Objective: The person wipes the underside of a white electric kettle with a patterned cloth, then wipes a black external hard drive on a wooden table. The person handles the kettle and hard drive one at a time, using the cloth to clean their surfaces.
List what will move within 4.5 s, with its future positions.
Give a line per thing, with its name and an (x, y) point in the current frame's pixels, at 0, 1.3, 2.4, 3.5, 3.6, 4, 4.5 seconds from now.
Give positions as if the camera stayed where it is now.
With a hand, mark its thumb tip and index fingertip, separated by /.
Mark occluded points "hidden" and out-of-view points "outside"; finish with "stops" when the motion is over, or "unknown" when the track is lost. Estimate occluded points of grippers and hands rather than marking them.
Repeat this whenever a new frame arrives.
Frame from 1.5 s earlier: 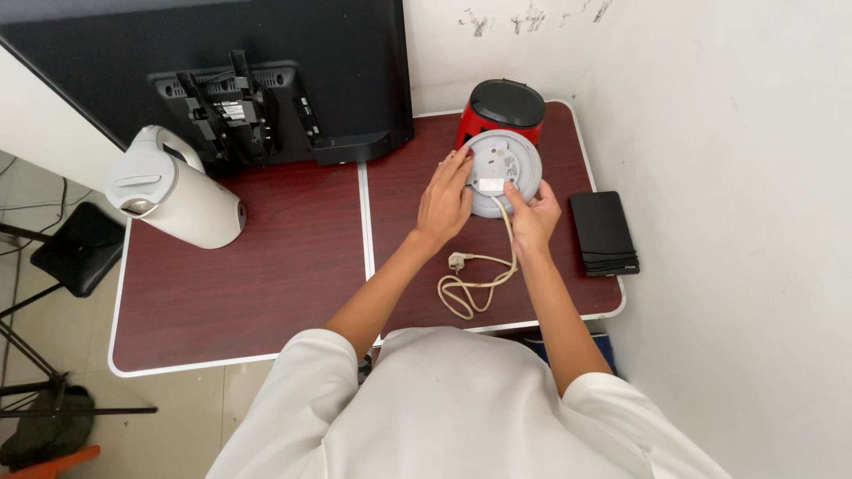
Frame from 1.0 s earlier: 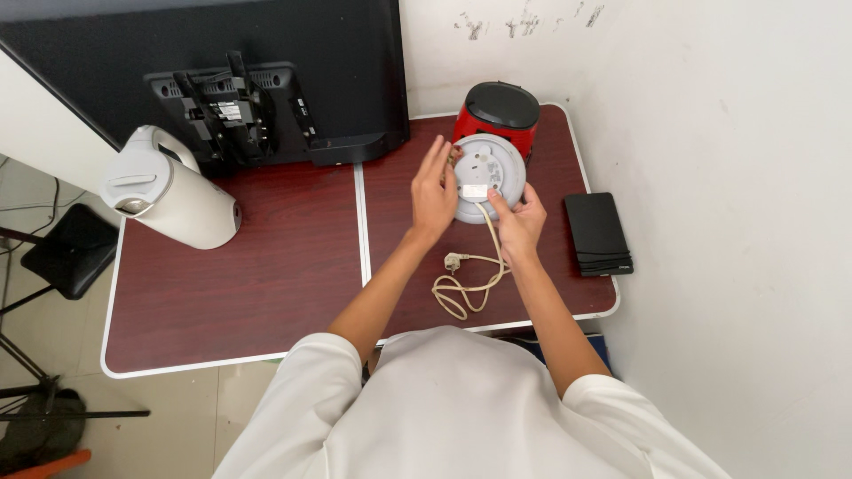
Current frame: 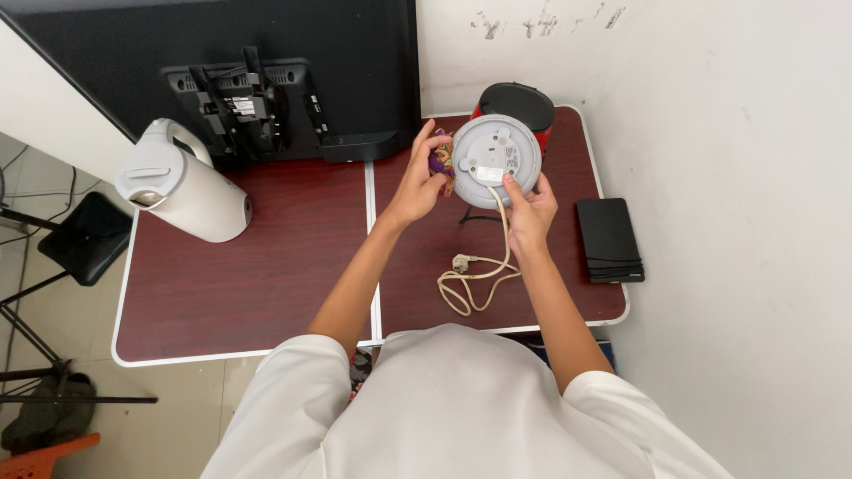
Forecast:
round white kettle base with cord: (497, 160) (459, 197) (461, 220) (485, 205) (481, 211) (502, 193) (487, 166)
purple patterned cloth: (441, 160) (451, 156) (489, 184) hidden hidden (462, 163) (438, 151)
left hand: (440, 176)/(448, 137) (464, 152)/(456, 147) (502, 205)/(483, 182) (478, 158)/(461, 175) (484, 155)/(467, 171) (476, 154)/(467, 168) (454, 144)/(448, 143)
right hand: (507, 177)/(517, 165) (469, 205)/(474, 180) (476, 212)/(473, 195) (513, 192)/(508, 192) (506, 196)/(501, 197) (527, 182)/(522, 180) (516, 195)/(512, 209)

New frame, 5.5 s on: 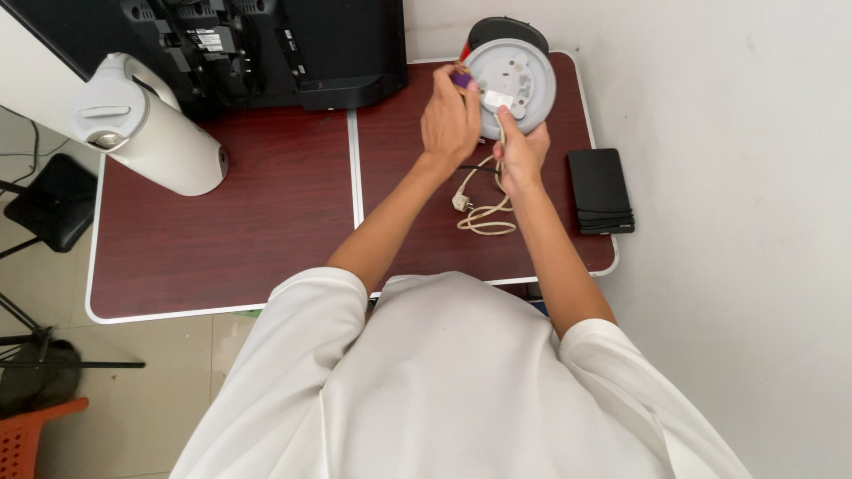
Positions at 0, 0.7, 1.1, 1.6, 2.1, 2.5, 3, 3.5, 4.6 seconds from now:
round white kettle base with cord: (509, 88) (531, 86) (529, 95) (530, 86) (516, 89) (515, 87) (508, 98) (513, 81) (505, 80)
purple patterned cloth: (461, 80) (508, 122) (507, 126) (491, 118) (471, 113) (456, 115) (468, 121) (450, 118) (442, 119)
left hand: (468, 84)/(450, 71) (499, 135)/(508, 115) (501, 136)/(510, 118) (488, 129)/(498, 108) (469, 126)/(478, 101) (457, 126)/(461, 103) (469, 141)/(479, 116) (447, 134)/(457, 109) (444, 130)/(444, 102)
right hand: (501, 109)/(511, 110) (528, 106)/(537, 105) (529, 109)/(536, 109) (531, 105)/(541, 105) (514, 111)/(525, 108) (513, 111)/(523, 108) (506, 119)/(515, 116) (509, 107)/(520, 105) (503, 105)/(515, 101)

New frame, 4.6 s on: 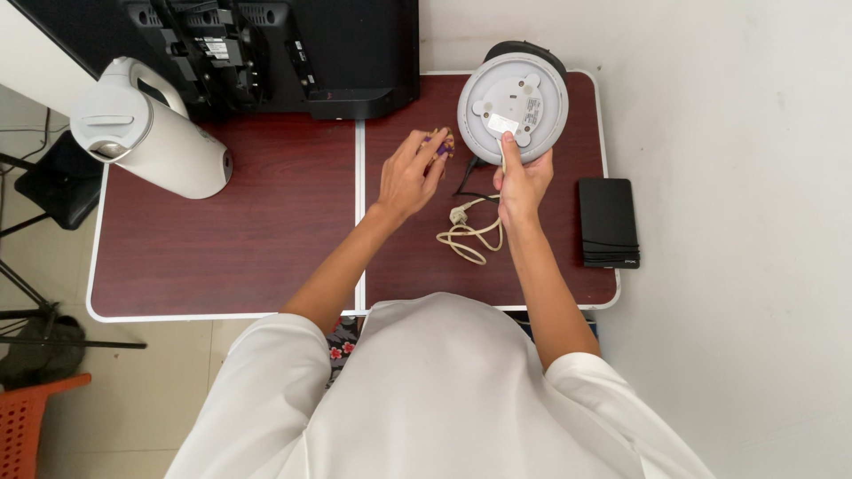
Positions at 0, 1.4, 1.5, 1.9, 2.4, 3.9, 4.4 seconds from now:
round white kettle base with cord: (513, 108) (518, 119) (515, 123) (512, 125) (482, 150) (487, 183) (482, 198)
purple patterned cloth: (442, 145) (477, 142) (469, 130) (463, 125) (462, 104) (490, 138) (505, 153)
left hand: (444, 156)/(446, 128) (478, 149)/(472, 122) (471, 141)/(465, 114) (463, 137)/(462, 109) (460, 113)/(467, 92) (492, 147)/(501, 136) (503, 164)/(514, 152)
right hand: (507, 134)/(521, 130) (508, 140)/(524, 137) (505, 143)/(521, 140) (500, 147)/(516, 141) (475, 171)/(488, 164) (495, 196)/(501, 175) (488, 204)/(493, 183)

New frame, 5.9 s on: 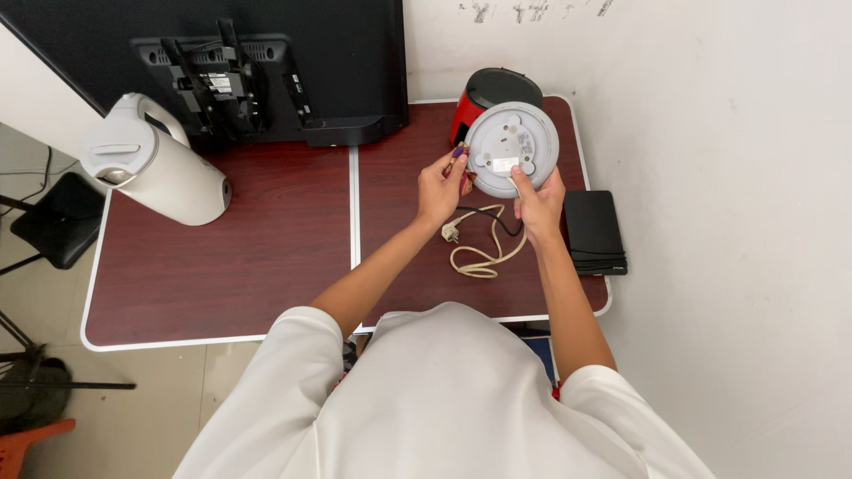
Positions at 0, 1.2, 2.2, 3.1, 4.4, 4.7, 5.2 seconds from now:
round white kettle base with cord: (511, 148) (482, 150) (445, 138) (386, 226) (279, 213) (277, 212) (255, 214)
purple patterned cloth: (461, 160) (442, 172) (417, 180) (342, 201) (244, 217) (238, 223) (282, 202)
left hand: (461, 154)/(461, 149) (444, 169)/(456, 183) (397, 166)/(419, 177) (362, 201)/(352, 207) (253, 214)/(251, 209) (242, 224)/(231, 211) (280, 215)/(266, 191)
right hand: (512, 168)/(520, 160) (483, 168)/(494, 161) (446, 168)/(455, 162) (430, 228)/(423, 211) (287, 218)/(313, 202) (299, 223)/(313, 209) (286, 214)/(289, 196)

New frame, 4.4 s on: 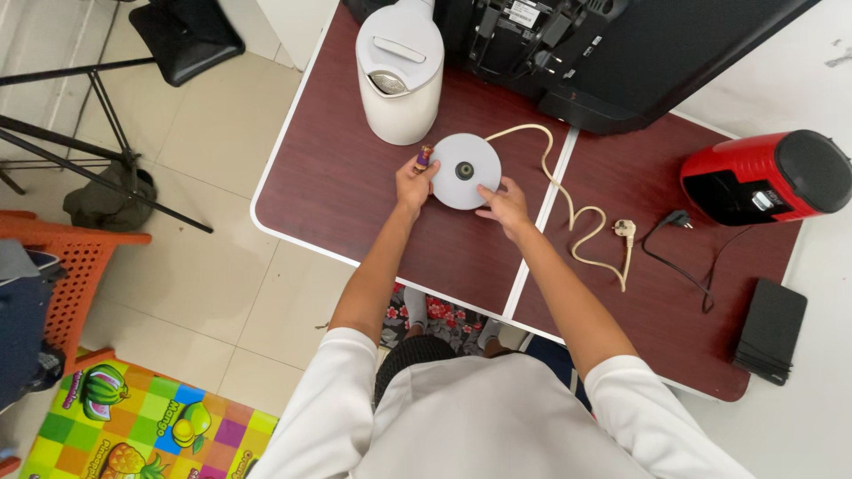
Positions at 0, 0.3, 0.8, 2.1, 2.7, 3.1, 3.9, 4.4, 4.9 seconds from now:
round white kettle base with cord: (465, 172) (461, 169) (438, 160) (438, 160) (438, 160) (438, 160) hidden hidden hidden
white electric kettle: (399, 75) (399, 75) (399, 75) (399, 75) (399, 75) (390, 57) (421, 103) (427, 108) (418, 110)
purple patterned cloth: (425, 158) (423, 166) (474, 161) (525, 173) (510, 169) stops
left hand: (439, 161)/(436, 153) (428, 170)/(422, 151) (466, 175)/(462, 142) (496, 204)/(514, 185) (363, 57)/(346, 49) (364, 36)/(355, 28) (402, 81)/(391, 73) (411, 98)/(395, 87) (396, 105)/(384, 110)
right hand: (480, 185)/(502, 174) (476, 189)/(491, 177) (480, 179)/(488, 160) (522, 202)/(526, 178) (456, 99)/(473, 83) (419, 53)/(436, 43) (460, 96)/(472, 84) (464, 108)/(476, 94) (473, 136)/(476, 132)

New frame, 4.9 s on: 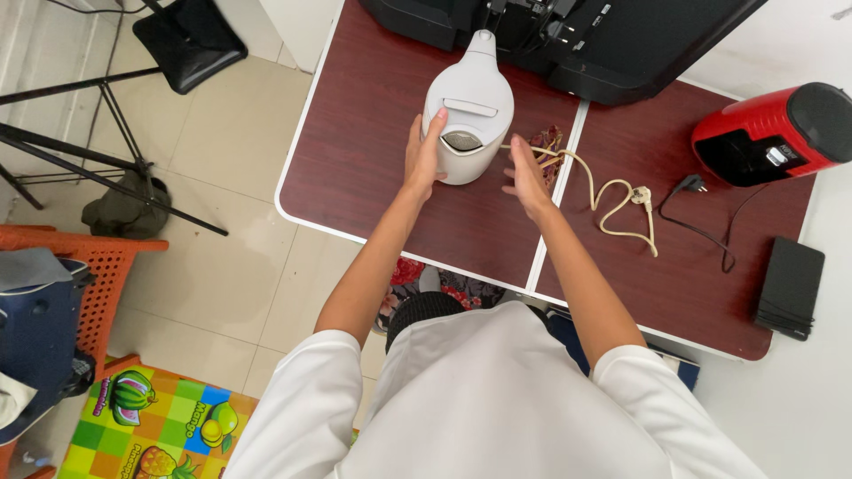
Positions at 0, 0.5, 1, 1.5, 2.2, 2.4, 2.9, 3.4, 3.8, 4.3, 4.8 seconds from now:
left hand: (442, 111)/(421, 114) (440, 103)/(419, 105) (419, 113)/(412, 112) (474, 196)/(470, 203) (635, 184)/(681, 148) (631, 138)/(666, 88) (554, 18)/outside outside (457, 31)/(457, 38) (409, 101)/(378, 74) (317, 96)/(308, 103)
right hand: (517, 137)/(514, 131) (505, 134)/(500, 127) (576, 205)/(605, 190) (592, 234)/(648, 209) (642, 184)/(663, 162) (646, 137)/(665, 117) (618, 47)/outside (538, 51)/(542, 30) (458, 135)/(484, 54) (464, 116)/(491, 55) (463, 107)/(498, 49)

